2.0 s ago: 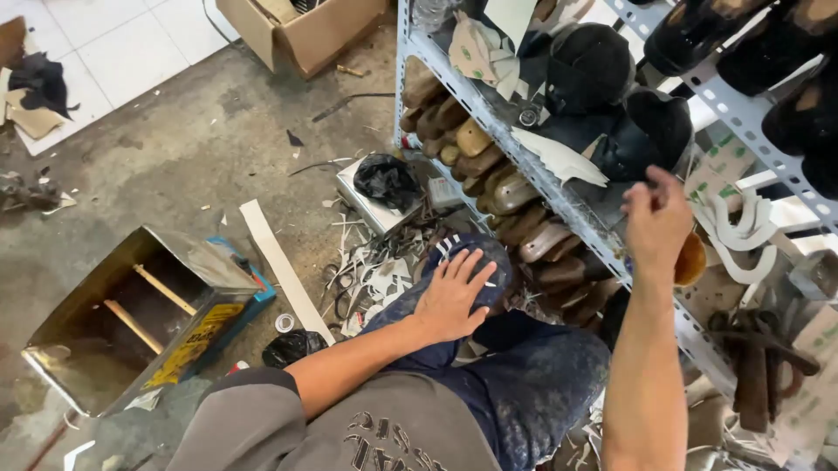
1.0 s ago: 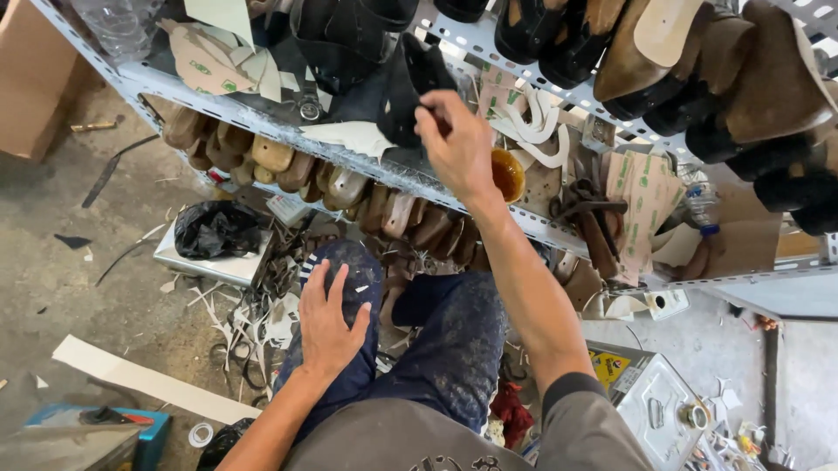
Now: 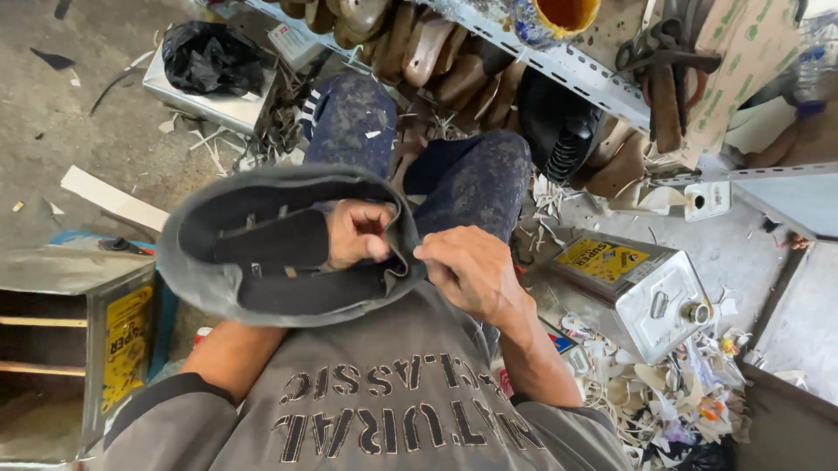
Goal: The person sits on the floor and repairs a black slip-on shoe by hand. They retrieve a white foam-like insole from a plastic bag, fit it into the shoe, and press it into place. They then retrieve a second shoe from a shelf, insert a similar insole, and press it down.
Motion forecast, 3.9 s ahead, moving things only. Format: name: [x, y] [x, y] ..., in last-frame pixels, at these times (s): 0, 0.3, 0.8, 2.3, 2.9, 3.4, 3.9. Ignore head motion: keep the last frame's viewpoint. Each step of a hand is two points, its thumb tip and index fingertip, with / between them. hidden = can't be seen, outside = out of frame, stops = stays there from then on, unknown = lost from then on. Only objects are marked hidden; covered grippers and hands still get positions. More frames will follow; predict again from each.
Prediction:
black leather shoe upper: [285, 246] [309, 271] [322, 258] [361, 210] stops
silver rectangular metal tin: [209, 85] [209, 85] [209, 85] [197, 66] [157, 22] [367, 120] [364, 93]
small crumpled black plastic bag: [213, 59] [213, 59] [213, 59] [206, 50] [170, 1] [393, 121] [395, 101]
left hand: [391, 253]/[391, 245] [408, 227]/[393, 250] [405, 246]/[387, 263] [246, 100]/[230, 128] [179, 107]/[198, 111] [108, 51]/[105, 23] [141, 81]/[130, 45]
right hand: [426, 252]/[418, 251] [448, 242]/[454, 228] [444, 220]/[446, 194] [445, 121]/[462, 102] [448, 119]/[464, 93] [388, 189]/[387, 153] [435, 180]/[431, 170]

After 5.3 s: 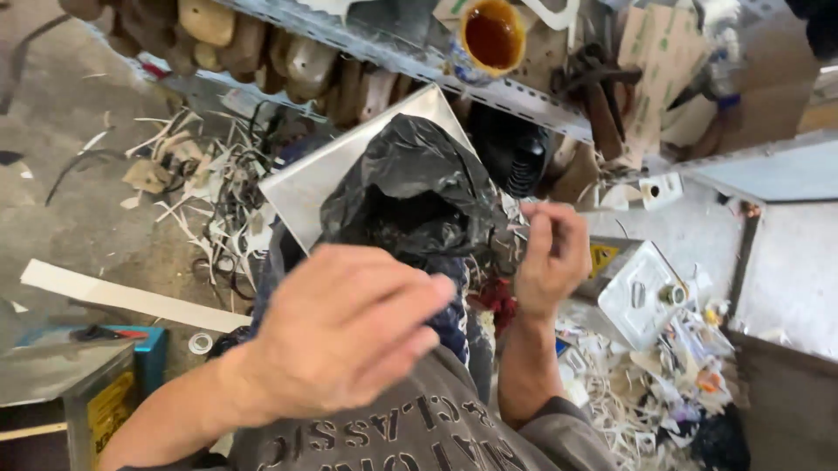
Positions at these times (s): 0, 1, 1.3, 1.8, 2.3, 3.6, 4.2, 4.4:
silver rectangular metal tin: [367, 183] [406, 190] [407, 193] [398, 195] [396, 195] [372, 172] [362, 183] [340, 181]
small crumpled black plastic bag: [412, 190] [335, 149] [357, 154] [363, 160] [365, 160] [422, 192] [417, 200] [400, 175]
cream winged heel insert: hidden [432, 214] [432, 210] [425, 209] [435, 208] [459, 286] hidden hidden
left hand: [433, 338]/[442, 292] [269, 135]/[282, 114] [288, 133]/[275, 122] [298, 133]/[307, 103] [299, 138]/[306, 104] [449, 251]/[484, 187] [306, 178]/[277, 146] [268, 164]/[271, 153]
right hand: [547, 213]/[539, 210] [490, 210]/[512, 185] [396, 245]/[383, 235] [392, 239]/[322, 252] [488, 186]/[514, 141] [412, 332]/[409, 313] [505, 269]/[512, 258] [524, 249]/[533, 232]

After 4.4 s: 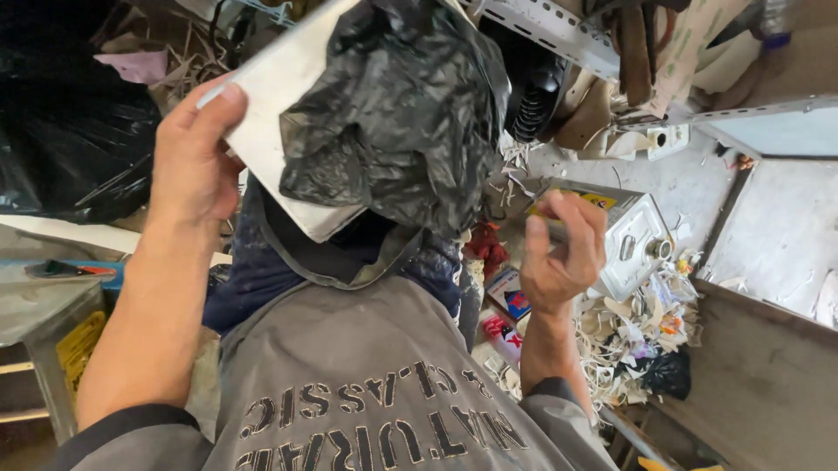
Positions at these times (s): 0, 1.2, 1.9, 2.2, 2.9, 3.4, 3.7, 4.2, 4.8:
black leather shoe upper: [340, 258] [319, 260] [277, 336] [329, 378] [290, 370] [273, 325] [277, 340] [206, 316] [184, 248]
silver rectangular metal tin: [327, 118] [223, 178] [257, 210] stops
small crumpled black plastic bag: [399, 115] [244, 158] [219, 189] stops
cream winged heel insert: hidden [445, 203] [445, 203] [445, 203] [445, 203] [445, 203] [445, 203] [440, 196] [478, 208]
cream curved foam strip: [423, 125] [423, 125] [257, 270] [327, 298] [281, 303] [278, 228] [287, 255] [213, 224] [165, 140]
left hand: [237, 94]/[239, 78] [194, 203]/[151, 203] [372, 266]/[353, 278] [358, 276]/[350, 263] [365, 277]/[348, 263] [348, 277]/[341, 257] [352, 282]/[339, 257] [312, 261]/[309, 234] [290, 205]/[283, 171]
right hand: [539, 214]/[554, 197] [427, 250]/[419, 247] [385, 253]/[378, 257] [415, 248]/[403, 240] [381, 276]/[371, 259] [390, 260]/[381, 248] [397, 252]/[385, 243] [452, 224]/[452, 209] [464, 222]/[475, 217]

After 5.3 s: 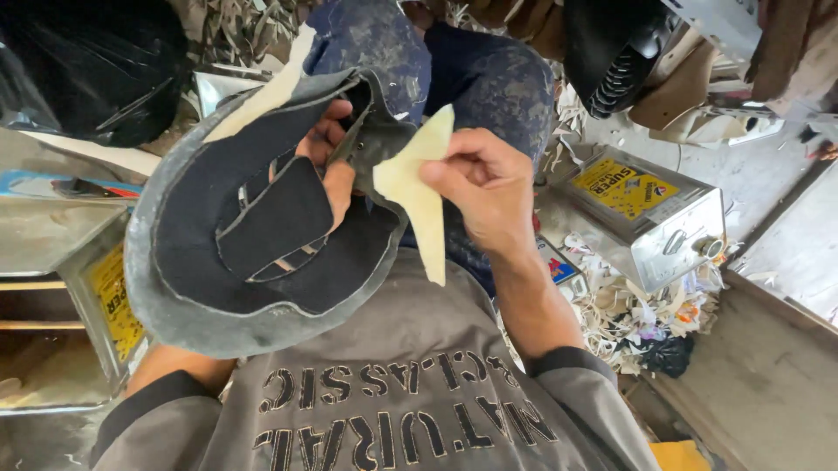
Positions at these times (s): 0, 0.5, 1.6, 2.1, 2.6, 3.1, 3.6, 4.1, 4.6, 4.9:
black leather shoe upper: [268, 220] [270, 218] [257, 232] [254, 246] [305, 230] [379, 294] [315, 224] [353, 281] [341, 252] [351, 226]
cream winged heel insert: [416, 186] [395, 156] [398, 169] [410, 224] [416, 238] [435, 272] [417, 256] [429, 274] stops
cream curved foam strip: [268, 94] [296, 92] [275, 104] [276, 106] [364, 115] [425, 211] [359, 128] [435, 184] [417, 163] [417, 142]
left hand: [335, 120]/[348, 109] [354, 125]/[355, 122] [358, 166]/[365, 120] [359, 209]/[357, 159] [386, 219]/[389, 185] [427, 267]/[401, 245] [403, 220]/[396, 208] [424, 224]/[418, 215] [440, 253]/[414, 218] [423, 228]/[418, 217]
right hand: [422, 167]/[435, 151] [401, 141]/[411, 126] [434, 152]/[459, 74] [394, 218]/[407, 128] [427, 202]/[463, 128] [448, 224]/[504, 164] [424, 230]/[475, 162] [442, 235]/[496, 169] [433, 237]/[486, 169] [432, 254]/[495, 175]

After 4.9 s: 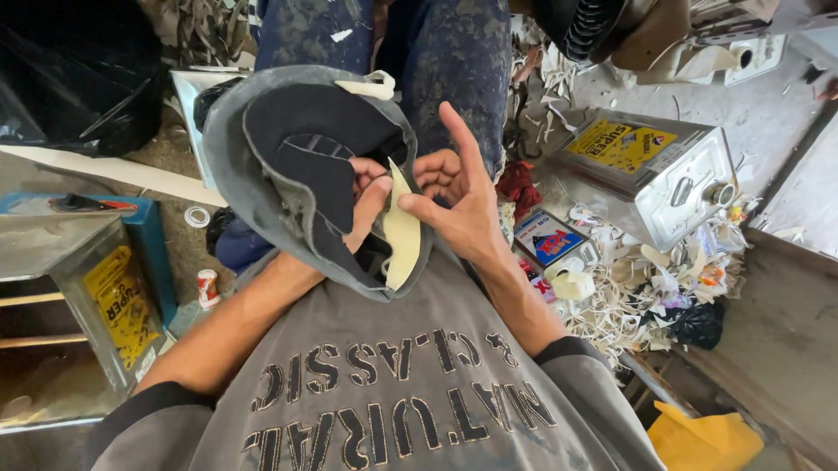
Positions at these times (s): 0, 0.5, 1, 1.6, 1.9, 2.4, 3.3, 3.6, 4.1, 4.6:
black leather shoe upper: [314, 181] [417, 129] [298, 209] [313, 237] [243, 268] [359, 284] [349, 270] [366, 259] [358, 252] [367, 257]
cream winged heel insert: [401, 229] [405, 235] [411, 242] [422, 243] [423, 222] [422, 229] [402, 160] [406, 153] [395, 142] [415, 149]
cream curved foam strip: [371, 88] [368, 95] [366, 104] [425, 144] [303, 159] [379, 266] [314, 250] [348, 237] [310, 233] [313, 250]
left hand: [391, 178]/[386, 170] [363, 174]/[361, 165] [410, 201]/[398, 172] [400, 188]/[395, 195] [378, 187]/[372, 181] [394, 187]/[366, 223] [398, 177]/[372, 197] [400, 195]/[366, 218] [401, 189]/[376, 204] [408, 190]/[373, 218]
right hand: [400, 200]/[453, 109] [416, 179]/[479, 104] [415, 195]/[468, 123] [436, 170]/[486, 108] [435, 205]/[453, 102] [418, 175]/[469, 102] [409, 177]/[443, 108] [407, 172]/[454, 106] [417, 186]/[447, 119] [423, 186]/[467, 125]

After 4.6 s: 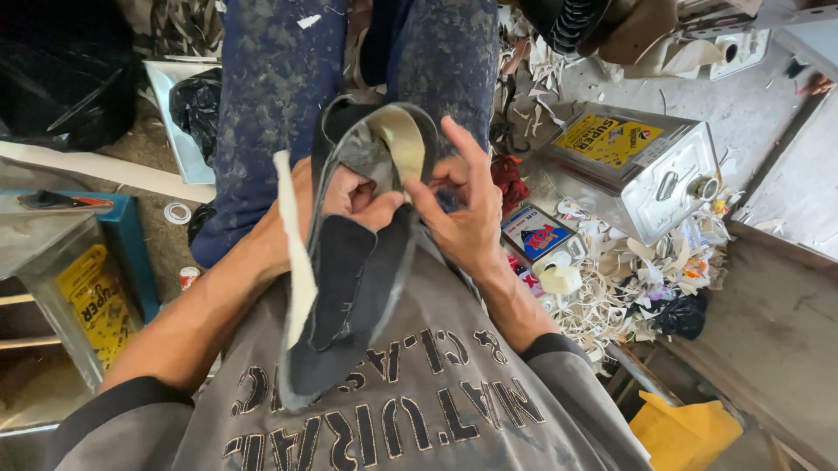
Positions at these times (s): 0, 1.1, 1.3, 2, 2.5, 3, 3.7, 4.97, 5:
black leather shoe upper: [354, 255] [334, 274] [334, 286] [326, 297] [298, 309] [366, 299] [360, 322] [358, 313] [358, 313]
cream winged heel insert: [402, 144] [373, 168] [371, 174] [355, 165] [385, 227] [360, 176] [355, 183] [359, 176] [360, 176]
cream curved foam strip: [297, 249] [286, 219] [302, 196] [299, 179] [280, 179] [304, 224] [291, 274] [285, 287] [287, 286]
left hand: [396, 186]/[359, 215] [306, 149]/[303, 121] [322, 163]/[317, 131] [312, 166]/[304, 148] [321, 190]/[301, 172] [298, 167]/[301, 154] [305, 194]/[309, 204] [291, 176]/[294, 166] [293, 177]/[296, 167]
right hand: [411, 182]/[456, 118] [406, 194]/[434, 137] [353, 188]/[376, 164] [355, 177]/[367, 178] [357, 178]/[373, 130] [360, 201]/[367, 154] [350, 194]/[363, 182] [349, 193]/[378, 192] [353, 189]/[380, 191]

